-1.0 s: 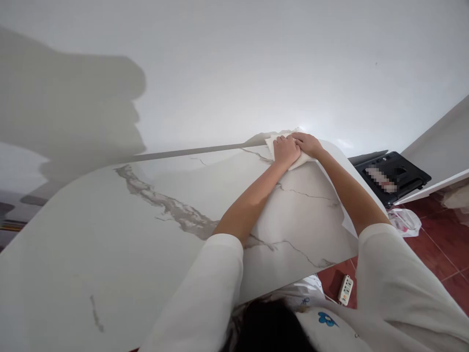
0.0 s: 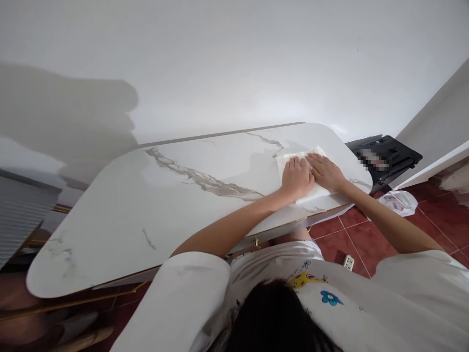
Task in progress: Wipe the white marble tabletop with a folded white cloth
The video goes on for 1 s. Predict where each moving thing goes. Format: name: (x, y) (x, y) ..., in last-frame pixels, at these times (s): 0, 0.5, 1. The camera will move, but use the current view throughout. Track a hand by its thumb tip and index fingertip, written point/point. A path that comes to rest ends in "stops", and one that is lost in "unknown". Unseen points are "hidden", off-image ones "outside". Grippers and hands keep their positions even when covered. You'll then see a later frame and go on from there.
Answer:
folded white cloth: (303, 175) (333, 183) (316, 149)
left hand: (308, 171)/(303, 161) (338, 179)/(331, 168) (321, 143)/(319, 141)
right hand: (310, 167)/(303, 157) (338, 174)/(330, 163) (322, 140)/(315, 136)

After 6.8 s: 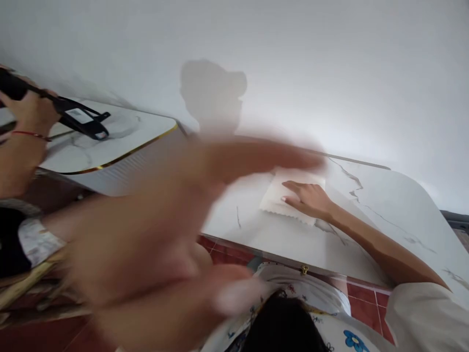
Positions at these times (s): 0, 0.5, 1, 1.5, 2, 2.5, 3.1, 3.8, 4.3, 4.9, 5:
folded white cloth: (293, 196) (293, 196) (205, 207) (214, 202) (242, 159) (247, 149) (224, 175) (213, 217) (245, 185) (259, 150) (261, 150)
right hand: (283, 198)/(283, 186) (295, 192)/(296, 179) (205, 204)/(208, 185) (209, 192)/(216, 177) (243, 151)/(244, 147) (249, 141)/(252, 135) (224, 169)/(231, 158) (219, 216)/(226, 194) (248, 179)/(249, 167) (261, 145)/(262, 138) (263, 143)/(263, 138)

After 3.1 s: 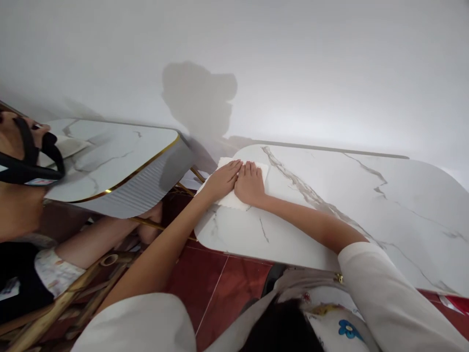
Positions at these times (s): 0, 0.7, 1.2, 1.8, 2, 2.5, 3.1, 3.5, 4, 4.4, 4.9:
folded white cloth: (239, 183) (237, 229) (263, 191) (270, 152) (271, 152) (265, 158) (263, 160) (268, 158) (266, 162) (267, 156) (271, 158)
left hand: (238, 173)/(244, 163) (240, 220)/(249, 199) (258, 178)/(263, 173) (267, 144)/(273, 142) (268, 142)/(273, 141) (261, 152)/(260, 143) (272, 179)/(274, 160) (272, 179)/(277, 163) (264, 147)/(269, 146) (266, 144)/(268, 141) (269, 148)/(272, 142)
right hand: (239, 176)/(244, 164) (244, 228)/(247, 204) (265, 185)/(264, 171) (272, 147)/(271, 139) (273, 145)/(272, 139) (269, 151)/(269, 145) (286, 171)/(280, 171) (278, 173)/(272, 172) (272, 149)/(272, 149) (274, 145)/(273, 145) (275, 148)/(276, 143)

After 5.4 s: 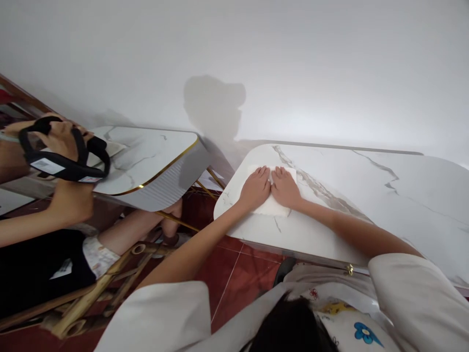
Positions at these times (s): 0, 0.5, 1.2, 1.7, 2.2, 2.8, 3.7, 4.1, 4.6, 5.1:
folded white cloth: (270, 191) (277, 229) (295, 161) (294, 150) (293, 169) (289, 221) (318, 166) (316, 152) (317, 158) (322, 198)
left hand: (268, 180)/(270, 169) (276, 217)/(281, 197) (294, 153)/(297, 148) (294, 143)/(297, 140) (293, 161)/(295, 153) (288, 210)/(290, 193) (317, 157)/(318, 153) (315, 144)/(317, 144) (317, 150)/(319, 145) (322, 189)/(322, 178)
right hand: (273, 183)/(271, 172) (283, 224)/(277, 205) (299, 155)/(295, 148) (298, 143)/(295, 138) (296, 163)/(294, 154) (292, 217)/(290, 197) (321, 160)/(316, 151) (320, 145)/(314, 142) (321, 153)/(318, 145) (325, 194)/(322, 179)

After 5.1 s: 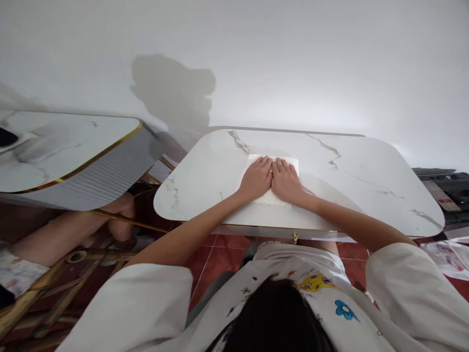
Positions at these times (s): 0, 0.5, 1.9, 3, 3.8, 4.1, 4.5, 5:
folded white cloth: (272, 179) (286, 205) (288, 136) (291, 200) (301, 165) (300, 146) (300, 138) (302, 143)
left hand: (270, 170)/(273, 160) (284, 196)/(284, 180) (287, 130)/(290, 131) (291, 192)/(291, 176) (300, 157)/(300, 149) (301, 139)/(302, 134) (300, 130)/(302, 131) (302, 136)/(303, 132)
right hand: (273, 174)/(272, 161) (289, 200)/(285, 183) (291, 131)/(287, 127) (296, 195)/(292, 179) (305, 160)/(299, 149) (304, 141)/(299, 133) (304, 132)/(297, 127) (306, 137)/(301, 131)

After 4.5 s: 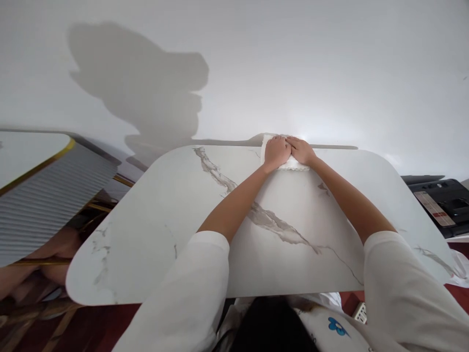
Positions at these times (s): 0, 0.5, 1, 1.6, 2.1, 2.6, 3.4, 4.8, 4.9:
folded white cloth: (286, 153) (288, 159) (292, 196) (322, 254) (307, 181) (303, 155) (308, 192) (322, 172) (318, 164)
left hand: (285, 144)/(288, 145) (288, 152)/(289, 147) (293, 190)/(293, 176) (325, 248)/(318, 219) (305, 173)/(309, 167) (302, 148)/(305, 146) (311, 189)/(308, 174) (325, 169)/(321, 156) (321, 161)/(318, 149)
right hand: (290, 146)/(282, 139) (292, 154)/(287, 144) (299, 192)/(293, 176) (330, 246)/(316, 221) (313, 176)/(304, 164) (307, 149)/(300, 142) (312, 188)/(305, 173) (325, 167)/(317, 155) (323, 159)/(315, 148)

